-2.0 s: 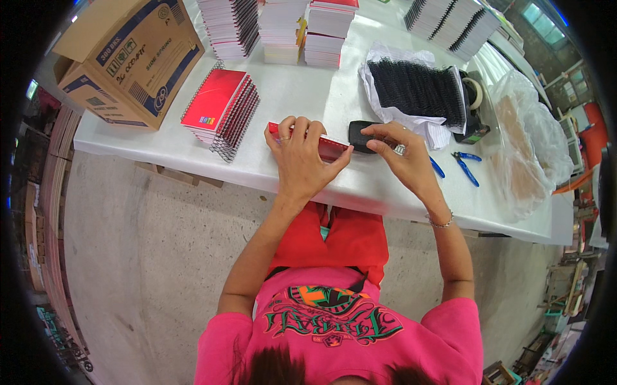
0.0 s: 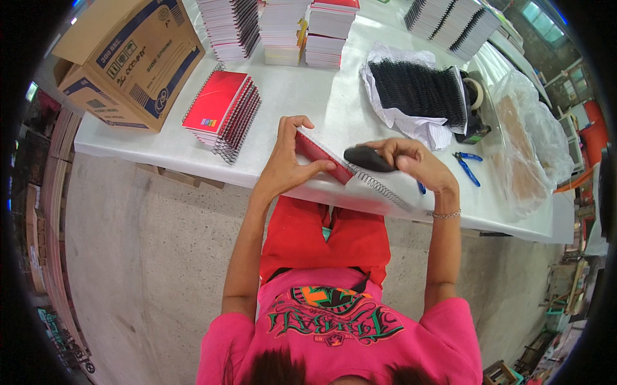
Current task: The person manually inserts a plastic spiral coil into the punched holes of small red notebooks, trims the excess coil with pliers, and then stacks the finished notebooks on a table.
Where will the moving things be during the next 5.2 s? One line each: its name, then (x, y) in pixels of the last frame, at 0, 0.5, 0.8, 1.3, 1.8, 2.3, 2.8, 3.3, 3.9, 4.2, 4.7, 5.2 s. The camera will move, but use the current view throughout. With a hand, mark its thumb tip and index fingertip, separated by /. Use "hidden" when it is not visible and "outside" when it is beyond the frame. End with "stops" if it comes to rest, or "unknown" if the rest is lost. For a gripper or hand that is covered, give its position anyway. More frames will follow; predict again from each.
small red notebook: (323, 156) (325, 155) (324, 159) (332, 159) (338, 160) (337, 162) (342, 163) (341, 164) (341, 150) stops
black rubber pad: (369, 159) (368, 161) (378, 157) (390, 156) (378, 150) (368, 135) (358, 141) (354, 145) (349, 126) stops
blue-handled pliers: (420, 184) (420, 184) (420, 184) (420, 184) (420, 184) (420, 184) (420, 184) (420, 184) (420, 158) (406, 165) (325, 179) (344, 196)
black spiral coil: (378, 187) (358, 180) (375, 188) (383, 177) (382, 177) (364, 165) (359, 162) (352, 157) (349, 133) stops
left hand: (334, 167)/(309, 126) (334, 164)/(309, 125) (333, 166)/(309, 123) (334, 163)/(313, 114) (324, 149)/(321, 125) (322, 148)/(322, 123) (324, 149)/(328, 118) (325, 147)/(329, 118) (317, 142)/(314, 134) (324, 148)/(318, 138) (312, 154)/(320, 140) (317, 160)/(322, 141)
right hand: (395, 166)/(393, 165) (375, 178)/(382, 169) (379, 162)/(379, 164) (389, 155)/(394, 164) (391, 143)/(380, 149) (370, 139)/(364, 143) (360, 137)/(354, 140) (352, 147)/(349, 144) (414, 164)/(429, 148) (389, 173)/(408, 149) (321, 193)/(335, 160) (342, 183)/(322, 182)

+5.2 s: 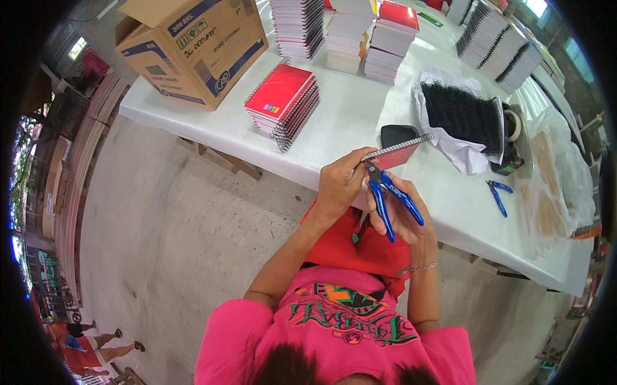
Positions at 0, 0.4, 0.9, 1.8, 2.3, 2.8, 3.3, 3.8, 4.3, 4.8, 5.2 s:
small red notebook: (393, 156) (324, 68) (269, 88) (282, 99) (278, 92) stops
small red notebook: (398, 14) (398, 14) (398, 14) (398, 14) (403, 16) (421, 62) (404, 152) (411, 148) (401, 155) (401, 155) (404, 151)
blue-handled pliers: (388, 195) (452, 171) (451, 170) (454, 178) stops
black spiral coil: (397, 147) (325, 43) (285, 88) (297, 99) (263, 83) stops
left hand: (364, 163)/(371, 146) (288, 57)/(300, 43) (300, 54)/(312, 63) (315, 70)/(322, 81) (319, 75)/(329, 79) (367, 66)/(377, 37) (423, 151)/(434, 127) (418, 145)/(422, 136) (418, 166)/(417, 149) (439, 172)/(419, 145) (440, 166)/(424, 144)
right hand: (386, 186)/(367, 182) (444, 174)/(451, 159) (448, 174)/(454, 161) (443, 76)/(442, 72) (412, 20)/(413, 31) (440, 74)/(443, 60) (434, 155)/(432, 129) (442, 145)/(439, 128) (503, 136)/(511, 129) (489, 130)/(494, 126) (490, 131)/(496, 127)

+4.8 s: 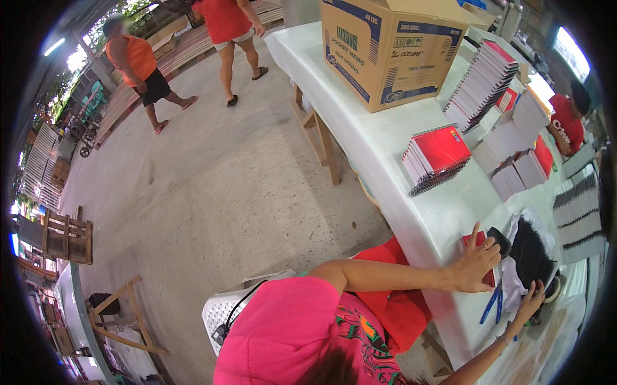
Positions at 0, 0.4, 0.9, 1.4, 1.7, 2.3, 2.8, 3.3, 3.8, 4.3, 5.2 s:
black spiral coil: hidden hidden hidden hidden hidden hidden hidden hidden hidden (535, 274) (495, 298)
right hand: (534, 282)/(540, 281) (535, 283)/(540, 283) (533, 285)/(539, 283) (535, 278)/(539, 279) (537, 259)/(545, 260) (536, 266)/(541, 261) (536, 266)/(541, 259) (536, 268)/(541, 256) (537, 266)/(543, 260) (541, 265)/(543, 258) (494, 291)/(497, 283)

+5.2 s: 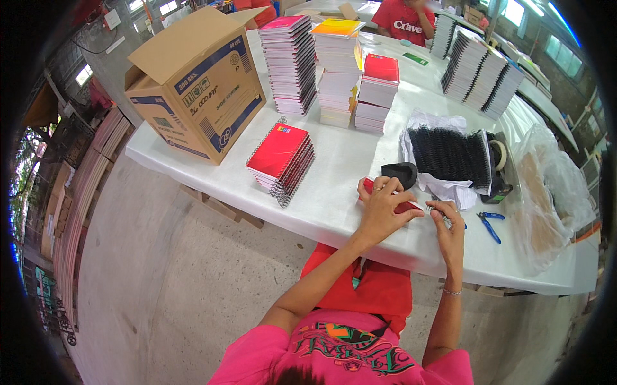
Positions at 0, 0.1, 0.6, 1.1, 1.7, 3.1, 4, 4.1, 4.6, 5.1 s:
small red notebook: (392, 196) (392, 197) (392, 197) (390, 198) (393, 203) (368, 211) (374, 211) (372, 215) (377, 217) (370, 217)
black rubber pad: (399, 175) (399, 175) (399, 175) (399, 175) (399, 175) (402, 215) (406, 206) (401, 209) (400, 203) (380, 198)
black spiral coil: (440, 216) (437, 217) (436, 217) (432, 215) (446, 216) (415, 248) (410, 228) (395, 234) (392, 230) (382, 225)
left hand: (422, 216)/(410, 203) (421, 216)/(410, 204) (418, 217)/(411, 205) (417, 215)/(414, 202) (393, 201)/(399, 183) (375, 218)/(360, 183) (364, 202)/(361, 184) (363, 202)/(362, 186) (365, 203)/(366, 187) (364, 202)/(368, 178)
right hand: (431, 212)/(429, 203) (428, 213)/(425, 205) (430, 214)/(425, 209) (426, 213)/(426, 208) (420, 207)/(423, 206) (412, 225)/(416, 219) (408, 218)/(410, 217) (404, 213)/(410, 211) (394, 206)/(408, 205) (388, 199)/(396, 207)

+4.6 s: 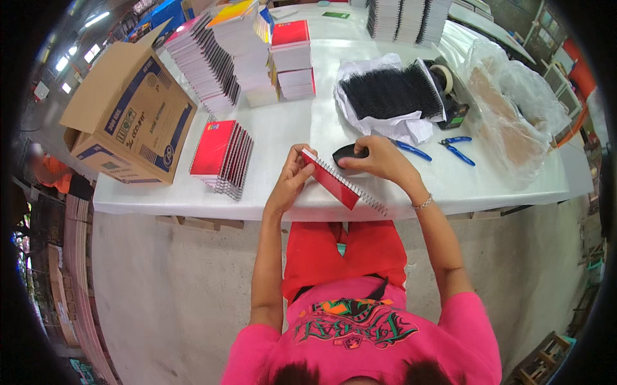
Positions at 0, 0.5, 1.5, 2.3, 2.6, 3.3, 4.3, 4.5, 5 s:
small red notebook: (331, 179) (324, 181) (330, 169) (334, 169) (336, 165) (216, 129) (215, 146) (216, 145) (208, 147)
small red notebook: (290, 33) (290, 33) (290, 33) (290, 33) (290, 33) (290, 33) (290, 33) (290, 33) (316, 23)
black rubber pad: (350, 157) (327, 160) (337, 129) stops
blue-handled pliers: (409, 149) (409, 149) (398, 158) (312, 195) (310, 195) (386, 157) (400, 160) stops
black spiral coil: (351, 187) (338, 185) (335, 156) (339, 161) (338, 157) (198, 117) (198, 143) (199, 141) (194, 144)
left hand: (313, 169)/(310, 154) (311, 168)/(308, 144) (311, 164)/(303, 160) (308, 175)/(310, 164) (303, 182)/(309, 165) (194, 135)/(189, 131) (192, 159)/(194, 160) (193, 158)/(194, 161) (181, 155)/(172, 153)
right hand: (342, 163)/(359, 157) (333, 157)/(347, 162) (392, 165)/(410, 145) (321, 212)/(328, 181) (319, 211)/(326, 181) (387, 162)/(388, 147) (333, 59)/(331, 55) (315, 32)/(321, 32) (315, 25)/(324, 27)

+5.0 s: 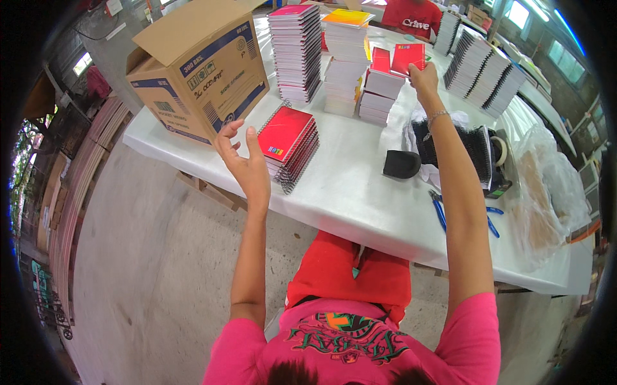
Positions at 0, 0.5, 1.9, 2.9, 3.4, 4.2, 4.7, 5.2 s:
small red notebook: (408, 59) (383, 188) (380, 191) (380, 188) (379, 187) (380, 187) (368, 189) (363, 196)
black rubber pad: (402, 165) (402, 165) (402, 165) (402, 165) (402, 165) (402, 165) (398, 165) (409, 203)
black spiral coil: hidden hidden (463, 149) (431, 195) (430, 204) (433, 201) (418, 211) (404, 230)
left hand: (251, 130)/(241, 123) (371, 179)/(382, 160) (408, 203)/(391, 189) (403, 199)/(391, 186) (400, 198)/(388, 186) (388, 188)/(387, 173) (364, 187)/(356, 174) (369, 207)/(351, 172)
right hand: (405, 60)/(412, 65) (389, 191)/(387, 178) (456, 133)/(457, 131) (418, 192)/(414, 185) (414, 197)/(414, 187) (409, 191)/(411, 187) (399, 177)/(399, 168) (418, 194)/(414, 206)

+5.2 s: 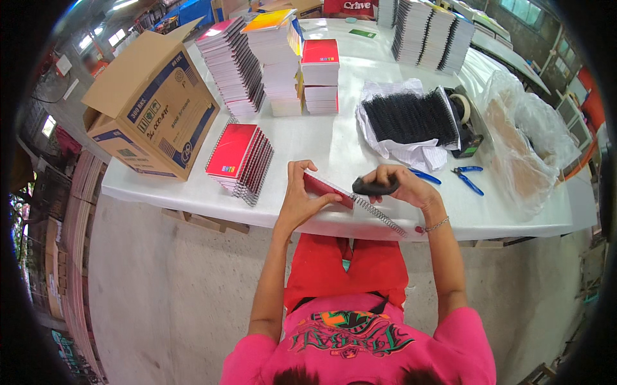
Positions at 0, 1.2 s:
small red notebook: (328, 190) (340, 188)
black rubber pad: (375, 186) (388, 164)
left hand: (339, 198)/(312, 168) (350, 195)/(320, 155)

